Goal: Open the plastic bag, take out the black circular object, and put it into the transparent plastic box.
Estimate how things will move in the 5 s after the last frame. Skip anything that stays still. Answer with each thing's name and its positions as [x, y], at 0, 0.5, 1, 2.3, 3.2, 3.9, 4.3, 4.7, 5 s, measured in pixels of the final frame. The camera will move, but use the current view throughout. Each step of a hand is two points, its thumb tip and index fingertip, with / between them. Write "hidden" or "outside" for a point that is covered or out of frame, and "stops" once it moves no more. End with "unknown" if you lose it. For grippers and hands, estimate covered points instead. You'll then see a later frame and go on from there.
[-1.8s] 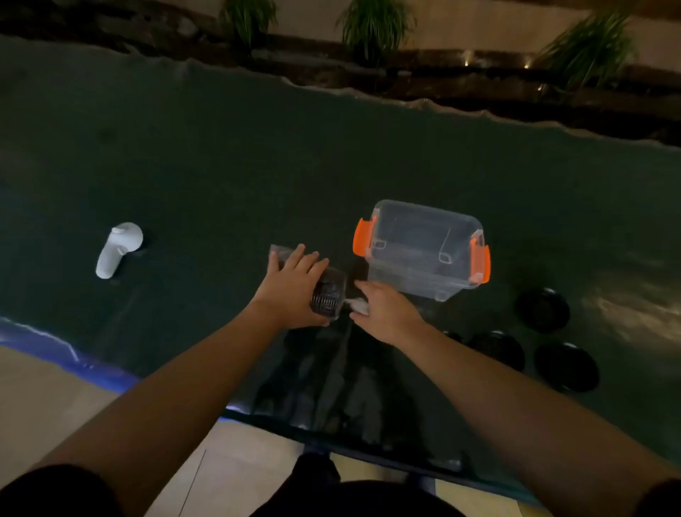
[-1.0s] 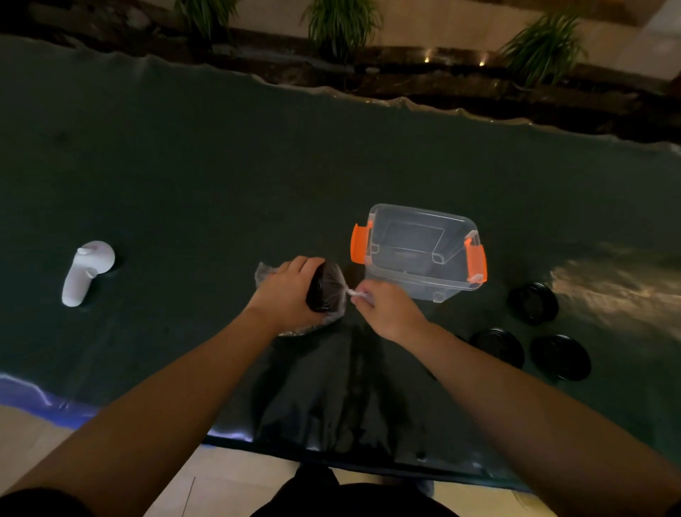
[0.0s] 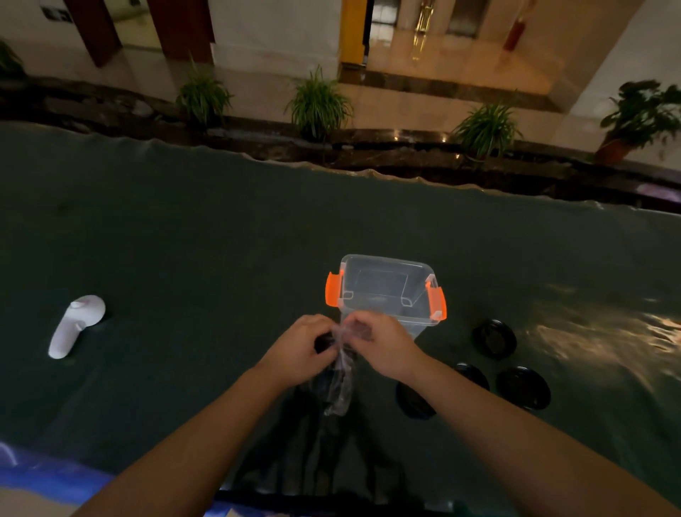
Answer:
clear plastic bag: [335, 371] [335, 369] [335, 370] [346, 372] [350, 365] [356, 364] [340, 395] [341, 417] [332, 410]
stack of black round dishes: [328, 352] [330, 362] [332, 367] [341, 355] [341, 357] [344, 355] [329, 380] [327, 401] [319, 398]
left hand: [337, 348]/[343, 337] [330, 348]/[329, 344] [315, 343]/[313, 339] [311, 344]/[319, 335] [352, 405]/[329, 337] [346, 393]/[335, 325] [309, 413]/[331, 344] [302, 422]/[332, 361] [301, 428]/[317, 358]
right hand: [341, 335]/[340, 334] [333, 354]/[347, 314] [349, 350]/[355, 354] [386, 354]/[391, 345] [356, 317]/[350, 311] [362, 372]/[347, 326] [358, 435]/[348, 361] [373, 419]/[351, 380] [361, 421]/[337, 383]

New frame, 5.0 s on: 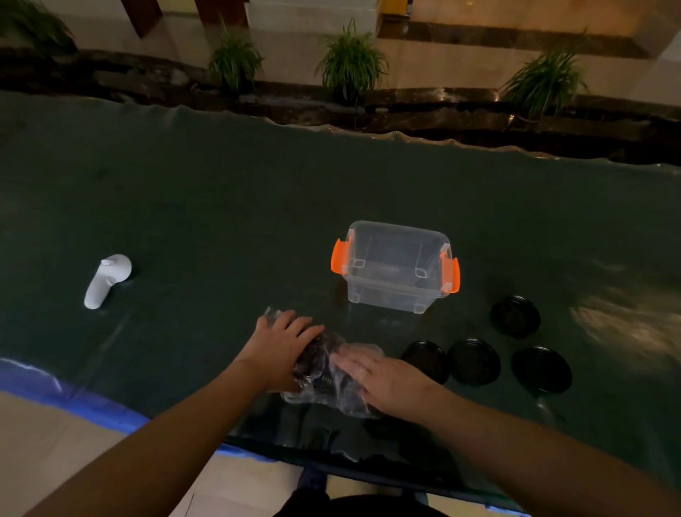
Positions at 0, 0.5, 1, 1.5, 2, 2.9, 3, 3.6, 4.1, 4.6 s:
clear plastic bag: [328, 373] [314, 359] [312, 358] [317, 357] [313, 354] [316, 355] [319, 356] [325, 349] [341, 352] [341, 350]
stack of black round dishes: [317, 360] [310, 350] [311, 352] [317, 350] [316, 352] [327, 355] [329, 358] [373, 373] [393, 243] [373, 271]
left hand: [298, 387]/[318, 322] [292, 362]/[310, 314] [294, 359]/[309, 310] [300, 369]/[309, 311] [293, 357]/[285, 305] [307, 347]/[278, 306] [310, 347]/[280, 305] [298, 345]/[278, 307] stops
right hand: [356, 386]/[334, 348] [342, 372]/[322, 340] [338, 372]/[316, 331] [341, 370]/[318, 334] [341, 364]/[316, 332] [338, 377]/[322, 335] [344, 384]/[323, 335] [386, 386]/[355, 338] [410, 260]/[379, 218] [389, 273]/[353, 260]

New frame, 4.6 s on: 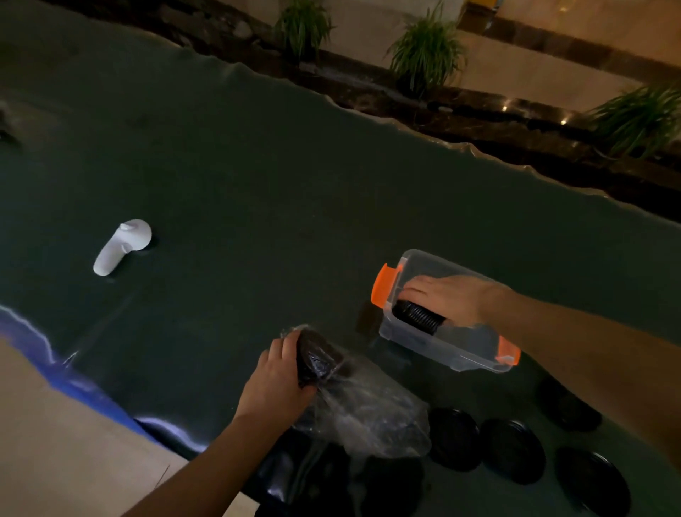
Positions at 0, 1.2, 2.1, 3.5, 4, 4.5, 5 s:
clear plastic bag: [364, 403] [365, 403] [336, 398] [339, 386] [337, 386] [331, 386] [333, 403]
stack of black round dishes: [316, 358] [314, 358] [310, 365] [314, 373] [315, 377] [312, 381] [330, 411]
left hand: [316, 385]/[299, 331] [328, 381]/[297, 329] [300, 397]/[295, 329] [302, 396]/[300, 334] [299, 393]/[308, 337] [287, 389]/[300, 363] [301, 368]/[301, 344]
right hand: [437, 320]/[398, 294] [458, 315]/[445, 282] [365, 433]/[331, 403] [321, 398]/[326, 347] [326, 399]/[323, 345] [319, 402]/[314, 343] [352, 424]/[321, 368]

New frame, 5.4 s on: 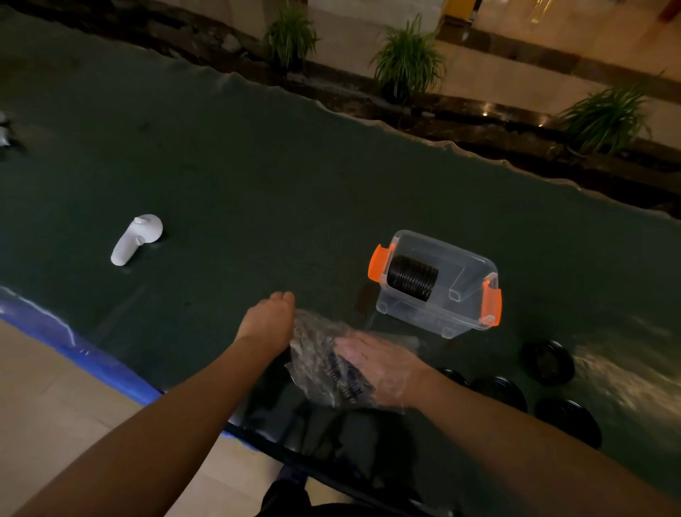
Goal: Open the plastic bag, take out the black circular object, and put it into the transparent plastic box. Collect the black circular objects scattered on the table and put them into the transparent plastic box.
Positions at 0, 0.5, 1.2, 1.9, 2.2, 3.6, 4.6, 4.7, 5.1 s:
clear plastic bag: [335, 360] [321, 357] [344, 348] [351, 349] [353, 350] [347, 349] stops
stack of black round dishes: [349, 375] [404, 382] [467, 289] [441, 290] [438, 290] [446, 294] stops
black round dish: [451, 377] [451, 377] [451, 377] [451, 377] [451, 377] [451, 377] [523, 395] [523, 397] [513, 406]
black round dish: [498, 393] [498, 393] [498, 393] [498, 393] [498, 393] [498, 393] [498, 393] [506, 401] [500, 409]
black round dish: [568, 422] [568, 422] [568, 422] [568, 422] [568, 422] [568, 422] [575, 420] [583, 409] [575, 362]
left hand: [284, 314]/[286, 309] [257, 309]/[253, 296] [301, 322]/[286, 291] [332, 325]/[325, 300] [337, 322]/[329, 301] [473, 389]/[474, 345] [534, 429]/[527, 361] [534, 432]/[527, 366] [522, 440]/[513, 377]
right hand: [362, 385]/[337, 339] [430, 393]/[392, 338] [485, 289]/[444, 267] [463, 286]/[432, 271] [468, 292]/[447, 261] [575, 407]/[611, 357] [566, 438]/[586, 385] [571, 429]/[593, 381] [562, 384]/[583, 340]

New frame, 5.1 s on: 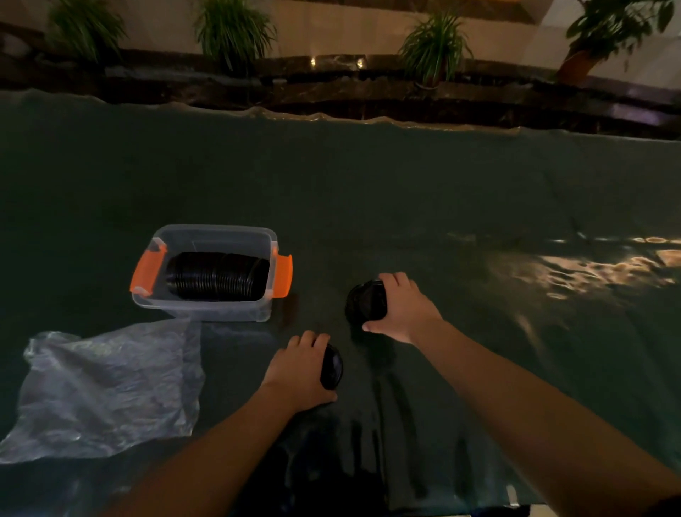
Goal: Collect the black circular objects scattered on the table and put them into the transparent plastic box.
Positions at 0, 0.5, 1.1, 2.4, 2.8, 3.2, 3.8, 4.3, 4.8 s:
stack of black round dishes: [193, 275] [193, 275] [193, 275] [193, 275] [193, 275] [185, 268] [183, 272] [185, 272] [174, 267]
stack of black round dishes: [243, 278] [243, 278] [243, 278] [243, 278] [247, 276] [253, 279] [236, 275] [232, 278] [222, 272]
black round dish: [329, 367] [315, 363] hidden hidden hidden hidden hidden hidden hidden
black round dish: [373, 302] [359, 302] hidden hidden hidden hidden hidden hidden hidden
left hand: [334, 399]/[325, 337] [326, 402]/[298, 322] [297, 415]/[280, 345] [288, 377]/[301, 350] [231, 285]/[237, 260] [251, 288]/[255, 257] [237, 282]/[241, 256] [232, 294]/[242, 256] [217, 284]/[224, 249]
right hand: [363, 328]/[381, 277] [358, 327]/[363, 276] [302, 395]/[305, 332] [300, 372]/[312, 350] [282, 313]/[295, 308] [222, 268]/[234, 261] [234, 263]/[249, 251] [237, 284]/[238, 281] [230, 295]/[237, 277]

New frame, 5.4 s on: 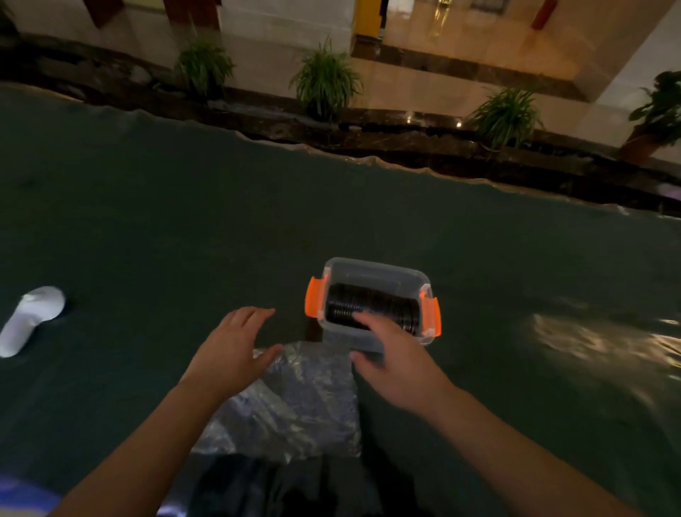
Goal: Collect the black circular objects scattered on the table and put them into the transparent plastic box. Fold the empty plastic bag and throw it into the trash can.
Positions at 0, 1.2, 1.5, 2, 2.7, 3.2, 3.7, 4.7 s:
clear plastic bag: [289, 405] [276, 397] [282, 399] [274, 397] [406, 415] outside outside outside
left hand: [277, 352]/[268, 316] [252, 408]/[228, 348] [279, 347]/[277, 333] [268, 340]/[265, 342] [263, 308]/[242, 274] [555, 361]/[531, 264] outside/[636, 233] outside
right hand: [347, 357]/[349, 317] [325, 391]/[343, 354] [351, 401]/[371, 366] [357, 429]/[361, 435] [455, 307]/[449, 271] [680, 309]/outside outside outside

